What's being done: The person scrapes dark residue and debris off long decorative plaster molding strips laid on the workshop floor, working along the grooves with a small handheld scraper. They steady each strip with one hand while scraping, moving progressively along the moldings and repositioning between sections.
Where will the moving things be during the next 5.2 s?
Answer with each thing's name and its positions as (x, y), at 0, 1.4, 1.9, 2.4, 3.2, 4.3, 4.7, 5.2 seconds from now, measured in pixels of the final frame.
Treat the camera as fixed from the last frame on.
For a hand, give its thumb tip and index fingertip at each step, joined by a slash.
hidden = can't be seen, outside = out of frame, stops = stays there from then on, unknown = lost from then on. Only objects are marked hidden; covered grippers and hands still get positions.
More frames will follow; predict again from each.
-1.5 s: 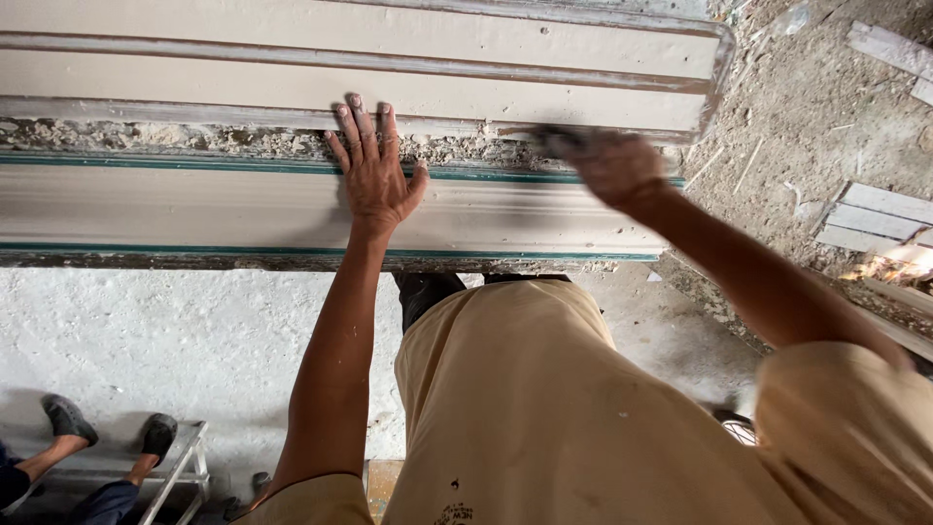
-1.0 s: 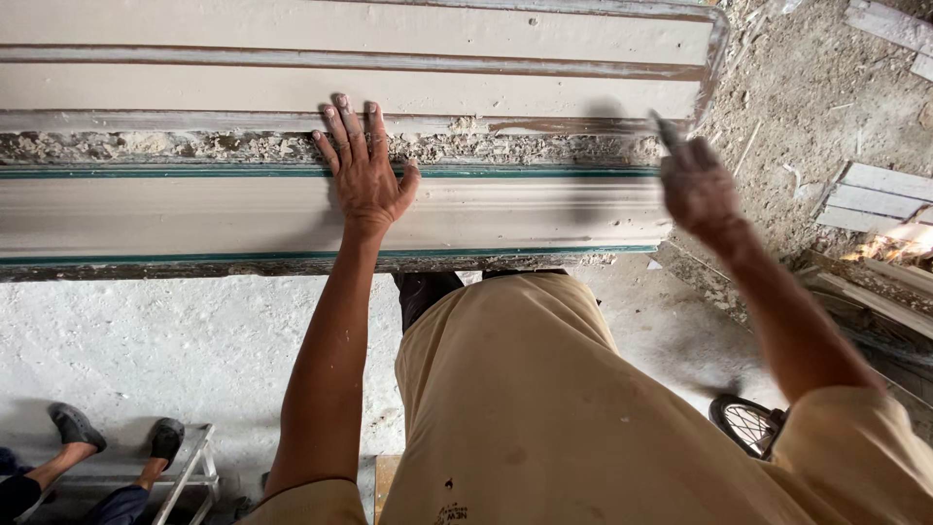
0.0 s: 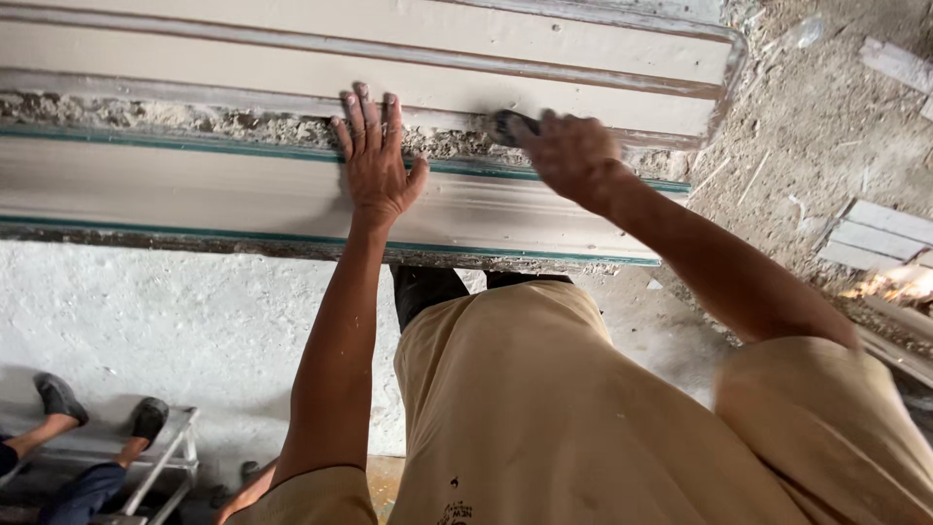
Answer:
small dark-bladed scraper: (516, 127) (540, 131) (557, 142) (543, 136) (319, 103) (268, 91) (371, 107) (271, 103)
left hand: (422, 148)/(387, 94) (347, 162)/(331, 104) (340, 161)/(325, 105) (337, 165)/(322, 104) (334, 152)/(316, 97) (227, 129)/(199, 84) (244, 131)/(208, 85) (124, 109)/(53, 56)
right hand: (548, 151)/(528, 121) (550, 145)/(548, 123) (575, 167)/(565, 137) (570, 158)/(557, 133) (394, 128)/(372, 100) (346, 116)/(317, 93) (420, 135)/(399, 104) (334, 132)/(316, 94)

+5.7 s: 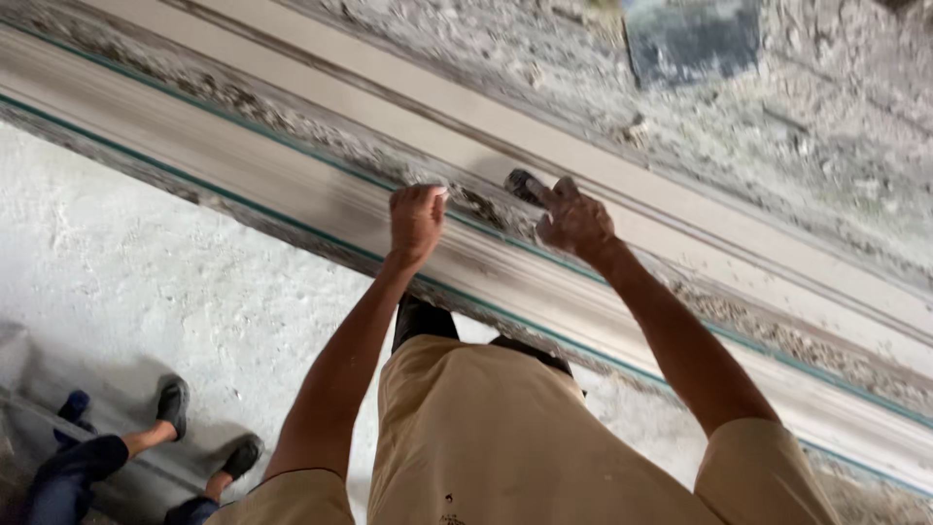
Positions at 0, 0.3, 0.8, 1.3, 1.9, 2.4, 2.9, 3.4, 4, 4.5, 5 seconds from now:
small dark-bladed scraper: (528, 188) (442, 66) outside outside outside hidden hidden hidden hidden hidden hidden
red-handled scraper: hidden hidden hidden (234, 88) (648, 315) (887, 424) (865, 382) (829, 353) (812, 340) (765, 313) (737, 301)
left hand: (445, 194)/(443, 187) (304, 57)/(291, 68) outside (231, 141)/(231, 142) (563, 343)/(567, 310) (643, 302)/(633, 255) (652, 289)/(631, 245) (651, 283)/(630, 238) (613, 271)/(600, 230) (574, 258)/(566, 217) (569, 257)/(565, 214)
right hand: (544, 216)/(537, 180) (468, 102)/(469, 72) outside (300, 186)/(330, 164) (640, 310)/(664, 283) (862, 403)/(849, 375) (854, 371)/(826, 351) (806, 354)/(778, 326) (762, 327)/(744, 299) (714, 298)/(698, 274) (700, 293)/(679, 273)

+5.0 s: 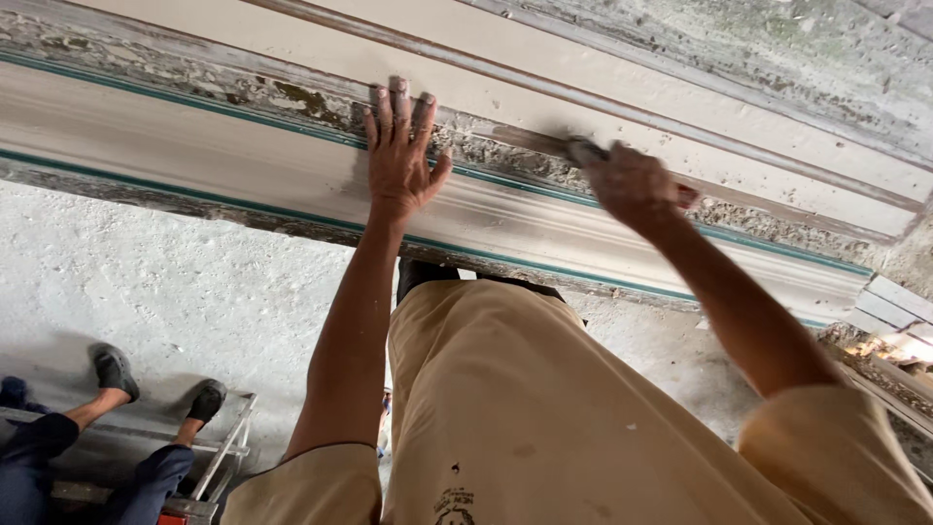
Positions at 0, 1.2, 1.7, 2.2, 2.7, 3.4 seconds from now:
red-handled scraper: (624, 171) (568, 170) (463, 165) (455, 168) (474, 144) (362, 114)
left hand: (445, 147)/(428, 94) (293, 112)/(263, 58) (288, 117)/(263, 64) (282, 120)/(253, 66) (293, 122)/(259, 62) (145, 80)/(89, 18)
right hand: (585, 168)/(566, 147) (519, 160)/(507, 133) (438, 161)/(430, 147) (453, 174)/(443, 139) (440, 140)/(422, 102) (341, 110)/(325, 79)

